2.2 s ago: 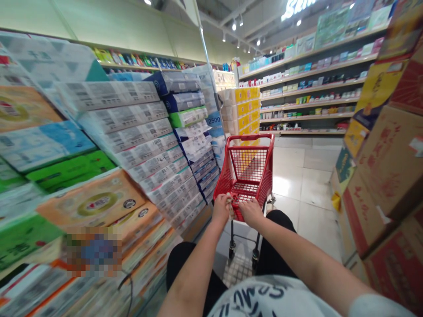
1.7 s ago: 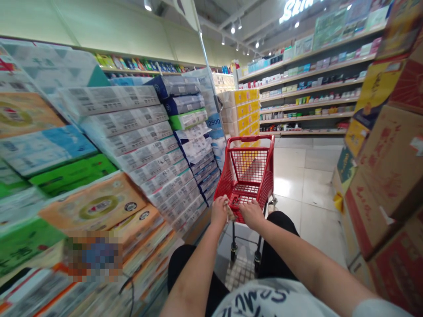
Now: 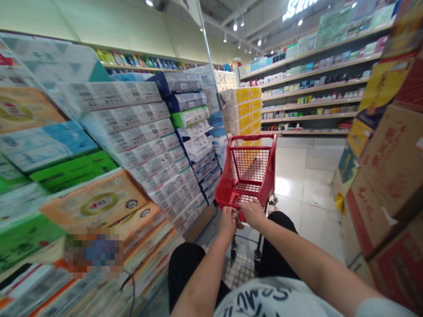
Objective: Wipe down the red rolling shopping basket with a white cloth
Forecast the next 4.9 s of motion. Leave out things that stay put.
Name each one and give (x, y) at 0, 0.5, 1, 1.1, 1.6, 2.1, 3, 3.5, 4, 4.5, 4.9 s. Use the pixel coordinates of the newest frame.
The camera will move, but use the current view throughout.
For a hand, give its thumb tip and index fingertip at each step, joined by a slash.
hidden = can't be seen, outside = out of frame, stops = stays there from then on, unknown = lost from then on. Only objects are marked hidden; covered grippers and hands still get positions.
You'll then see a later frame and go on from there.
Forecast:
white cloth: (236, 217) (233, 220) (241, 224) (241, 224) (245, 214) (243, 221) (232, 212) (240, 211) (245, 208) hidden hidden
left hand: (230, 220)/(235, 214) (228, 221)/(232, 211) (235, 224)/(241, 216) (236, 223)/(241, 215) (238, 213)/(244, 206) (236, 218)/(243, 214) (227, 213)/(233, 209) (235, 207)/(237, 202) (238, 200)/(242, 199) (234, 205)/(235, 206) (234, 205)/(235, 207)
right hand: (243, 208)/(243, 209) (241, 209)/(242, 210) (249, 203)/(253, 207) (251, 203)/(256, 207) (250, 200)/(256, 204) (251, 201)/(256, 205) (251, 200)/(257, 205) (251, 207)/(247, 199) (246, 213)/(243, 208) (246, 223)/(242, 223) (243, 223)/(240, 223)

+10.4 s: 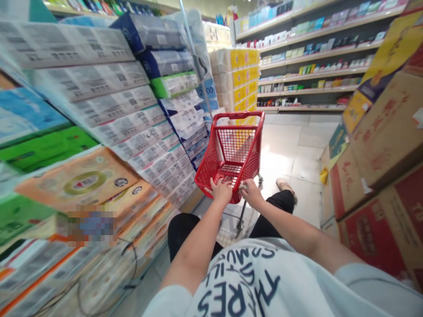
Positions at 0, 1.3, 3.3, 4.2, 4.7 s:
red rolling shopping basket: hidden (229, 157) (232, 156) (238, 154) (238, 154)
white cloth: (242, 188) hidden hidden hidden (227, 187)
right hand: (243, 190)/(242, 187) (235, 194)/(231, 194) (227, 201)/(223, 201) (225, 194)/(222, 195) (231, 188)/(225, 188)

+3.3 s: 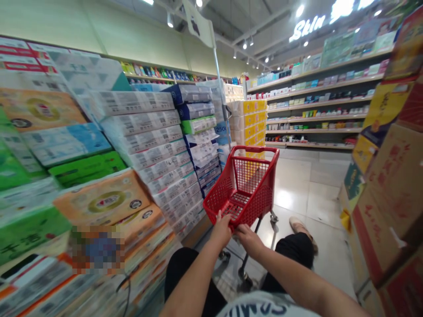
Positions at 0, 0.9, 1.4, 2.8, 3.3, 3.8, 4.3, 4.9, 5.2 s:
red rolling shopping basket: (243, 188) (250, 186) (249, 186) (246, 190) (244, 190) (243, 192) (251, 195) stops
white cloth: hidden hidden (237, 221) (240, 211) (236, 210) (234, 209) (230, 216) (225, 216) (227, 224)
left hand: (227, 231)/(233, 219) (227, 221)/(234, 216) (231, 219)/(234, 216) (235, 215)/(237, 217) (227, 216)/(229, 219) (224, 217)/(227, 220) (216, 218)/(220, 216) (217, 215)/(220, 219) (216, 213)/(219, 219)
right hand: (237, 238)/(233, 238) (235, 229)/(232, 230) (242, 223)/(235, 223) (244, 212)/(239, 207) (241, 211)/(233, 206) (234, 209)/(234, 207) (232, 218)/(228, 211) (228, 224)/(221, 219) (230, 229)/(223, 223)

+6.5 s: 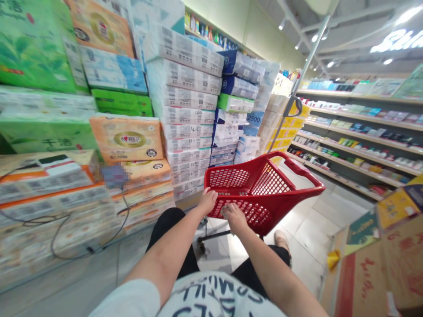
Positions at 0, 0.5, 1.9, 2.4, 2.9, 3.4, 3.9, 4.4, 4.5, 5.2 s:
white cloth: (225, 211) (225, 206) (225, 215) (226, 209) (224, 210) (224, 213) (224, 207) (234, 198) (237, 202) (230, 210)
right hand: (226, 213)/(222, 209) (227, 212)/(222, 205) (225, 217)/(221, 214) (230, 220)/(224, 212) (225, 214)/(221, 211) (224, 214)/(221, 211) (225, 214)/(220, 207) (234, 202)/(231, 198) (237, 199)/(236, 197) (231, 204)/(229, 201)

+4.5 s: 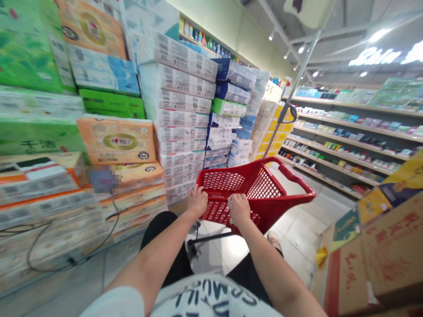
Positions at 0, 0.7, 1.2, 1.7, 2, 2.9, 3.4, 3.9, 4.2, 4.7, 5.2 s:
white cloth: (231, 204) (224, 212) (216, 218) (214, 207) (213, 205) (221, 210) (218, 212) (220, 206) (220, 212) (222, 211) (223, 217)
right hand: (231, 202)/(230, 200) (225, 207)/(223, 204) (217, 217)/(212, 212) (216, 214)/(212, 209) (214, 213)/(210, 206) (219, 214)/(216, 209) (219, 215)/(215, 210) (221, 214)/(217, 209) (220, 215)/(217, 210) (222, 214)/(218, 209) (224, 218)/(219, 215)

